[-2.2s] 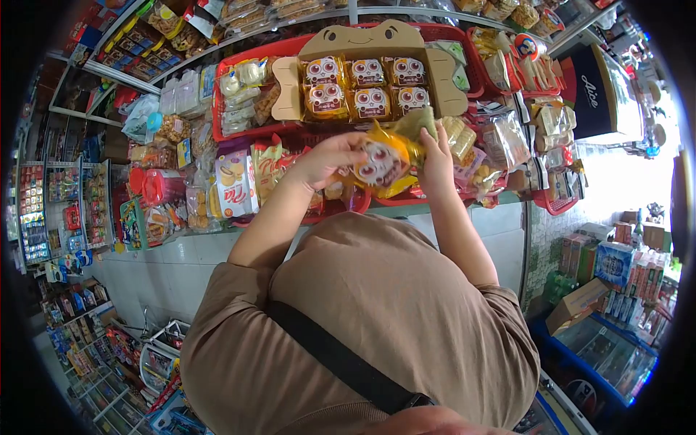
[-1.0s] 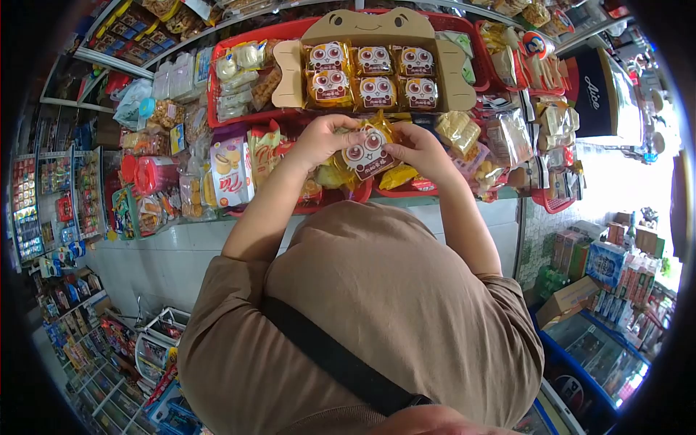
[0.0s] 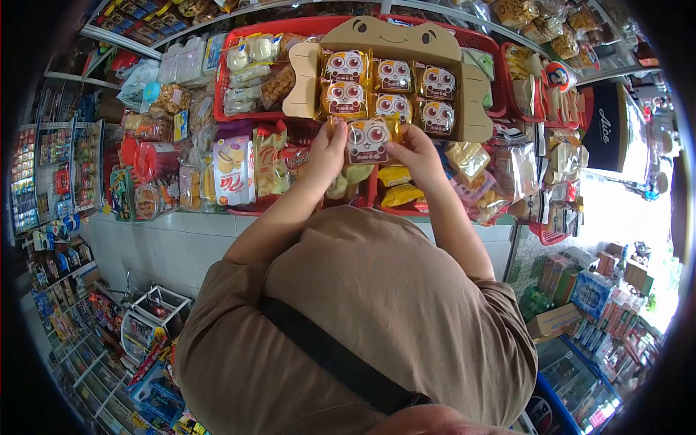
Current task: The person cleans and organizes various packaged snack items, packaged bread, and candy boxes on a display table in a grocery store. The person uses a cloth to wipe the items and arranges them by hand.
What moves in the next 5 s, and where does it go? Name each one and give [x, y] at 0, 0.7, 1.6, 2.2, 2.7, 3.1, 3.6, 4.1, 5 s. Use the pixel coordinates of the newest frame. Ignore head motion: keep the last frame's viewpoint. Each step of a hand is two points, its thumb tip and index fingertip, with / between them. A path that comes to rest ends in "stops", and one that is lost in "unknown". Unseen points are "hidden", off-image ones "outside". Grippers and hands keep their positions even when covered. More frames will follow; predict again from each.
green cleaning cloth: [348, 176] [340, 165] [368, 186] [359, 200] [303, 164] [306, 212] [317, 288] [299, 356] [308, 374]
yellow cartoon-face cake packet: [369, 139] [403, 74] stops
yellow cartoon-face cake packet: [437, 116] [432, 113] [416, 131] [347, 169] [311, 184] [272, 194] [318, 288] [281, 332] [274, 391]
left hand: [341, 121]/[348, 121] [338, 135]/[339, 141] [362, 157]/[376, 158] [326, 172]/[343, 156] [292, 187]/[299, 172] [265, 205]/[275, 186] [285, 303]/[293, 271] [266, 350]/[273, 326] [253, 402]/[257, 394]
right hand: [389, 143]/[390, 136] [424, 104]/[437, 83] [411, 152]/[434, 116] [344, 203]/[354, 161] [310, 188]/[305, 161] [310, 218]/[302, 202] [335, 291]/[315, 287] [313, 354]/[298, 359] [281, 367]/[276, 370]

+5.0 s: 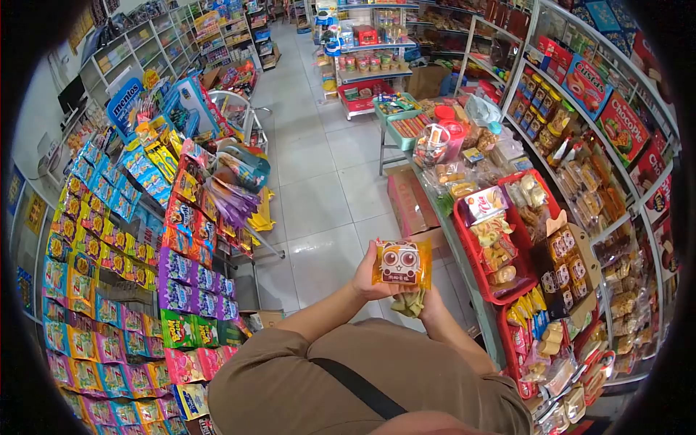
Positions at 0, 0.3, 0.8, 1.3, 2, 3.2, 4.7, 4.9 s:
green cleaning cloth: [409, 302] [399, 307] [435, 311] [528, 258] [556, 247] [555, 245] [531, 261] [546, 262]
yellow cartoon-face cake packet: [575, 266] [575, 266] [575, 266] [575, 266] [575, 266] [575, 266] [583, 263] [563, 259]
yellow cartoon-face cake packet: [401, 264] [397, 271] [436, 280] [507, 273] [539, 257] [569, 273] hidden [571, 297]
left hand: [370, 239]/[411, 242] [363, 244]/[406, 247] [415, 248]/[451, 263] [504, 244]/[514, 254] [551, 232]/[554, 243] [557, 238]/[556, 237] [533, 253]/[539, 250] [555, 234]/[554, 255]
right hand: [419, 269]/[400, 267] [409, 269]/[390, 264] [449, 269]/[433, 262] [533, 257]/[518, 250] [565, 256]/[561, 251] [575, 274]/[579, 278] [588, 270]/[590, 270] [572, 267]/[575, 264]

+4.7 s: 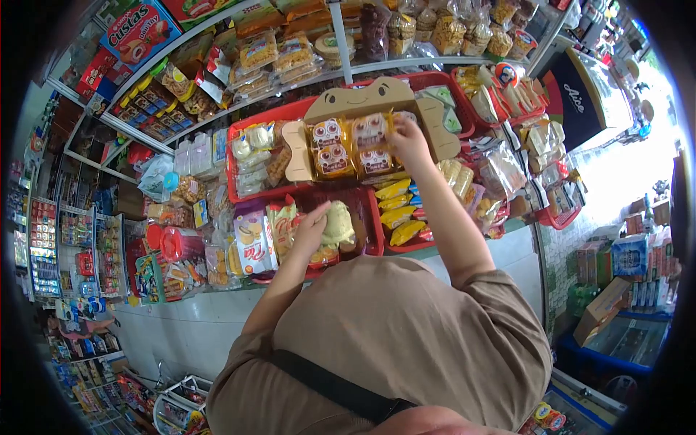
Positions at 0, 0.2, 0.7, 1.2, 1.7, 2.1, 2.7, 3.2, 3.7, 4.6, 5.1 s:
green cleaning cloth: [337, 224] [345, 226] [337, 240] [361, 199] [365, 187] [356, 195] [357, 192] [339, 210] [329, 219] [342, 203] [330, 215]
yellow cartoon-face cake packet: [371, 130] [350, 187] [352, 210] [331, 198] [344, 205] [339, 208] [339, 207] [325, 188] [335, 194] [319, 219] [329, 225]
left hand: [327, 219]/[326, 202] [307, 199]/[340, 197] [334, 202]/[347, 198] [317, 196]/[332, 186] [324, 197]/[343, 182] [333, 200]/[345, 182] [338, 208]/[341, 189] [294, 195]/[318, 178] [308, 199]/[323, 187] [297, 220]/[308, 211] [313, 224]/[317, 212]
right hand: [385, 132]/[387, 123] [369, 189]/[366, 172] [356, 228]/[355, 192] [374, 213]/[371, 188] [369, 202]/[379, 171] [360, 203]/[365, 179] [359, 207]/[362, 181] [347, 226]/[342, 197] [338, 232]/[332, 204] [340, 220]/[331, 197] [329, 231]/[318, 206]

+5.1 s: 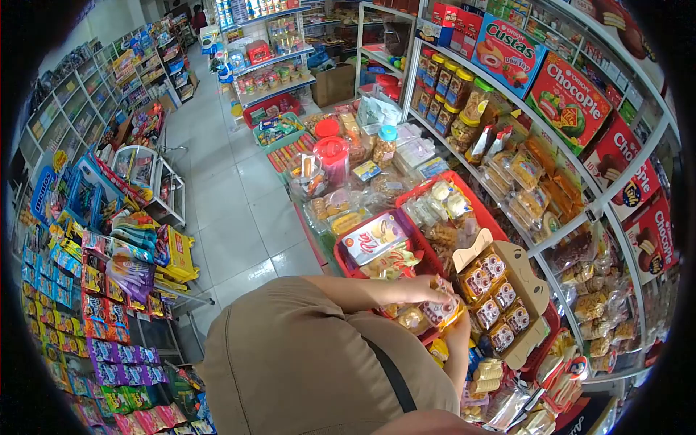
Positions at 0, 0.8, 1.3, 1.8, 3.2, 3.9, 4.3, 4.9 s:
green cleaning cloth: [450, 306] [430, 297] [424, 316] [440, 338] [456, 315] [471, 330] [453, 363] [425, 327]
yellow cartoon-face cake packet: [442, 309] [489, 307] [505, 292] stops
clear bag of yellow bread: [412, 320] [412, 320] [412, 320] [412, 320] [443, 305] [452, 309] [460, 338] [400, 345]
left hand: [449, 300]/[452, 296] [443, 295]/[446, 290] [434, 308]/[436, 304] [409, 308]/[412, 293] [446, 280]/[457, 288] [453, 272]/[466, 280] [467, 312]/[458, 308] [403, 329]/[407, 308]
right hand: [441, 312]/[455, 295] [491, 321]/[499, 318] [453, 315]/[469, 301] [451, 344]/[455, 337] [452, 319]/[467, 302] [482, 318]/[469, 301] [485, 348]/[471, 332] [446, 318]/[424, 301]

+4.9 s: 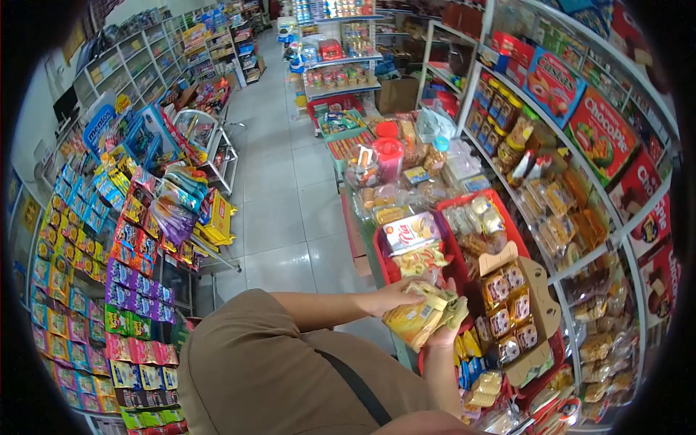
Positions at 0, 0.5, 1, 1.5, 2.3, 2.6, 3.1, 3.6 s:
green cleaning cloth: [444, 303] [375, 263] [318, 226] [322, 242] [370, 277] [377, 314] [392, 286] [395, 301]
clear bag of yellow bread: [418, 319] [332, 276] [318, 261] [318, 269] [383, 295] [403, 294] [410, 304] [440, 299]
left hand: [425, 299]/[431, 285] [332, 252]/[345, 249] [305, 217]/[317, 217] [312, 235]/[316, 238] [365, 295]/[369, 290] [382, 282]/[391, 291] [401, 292]/[395, 281] [390, 292]/[397, 289]
right hand: [464, 297]/[448, 280] [347, 277]/[360, 254] [317, 276]/[337, 259] [322, 282]/[337, 267] [375, 304]/[393, 298] [397, 308]/[417, 298] [417, 313]/[419, 307] [438, 307]/[449, 313]

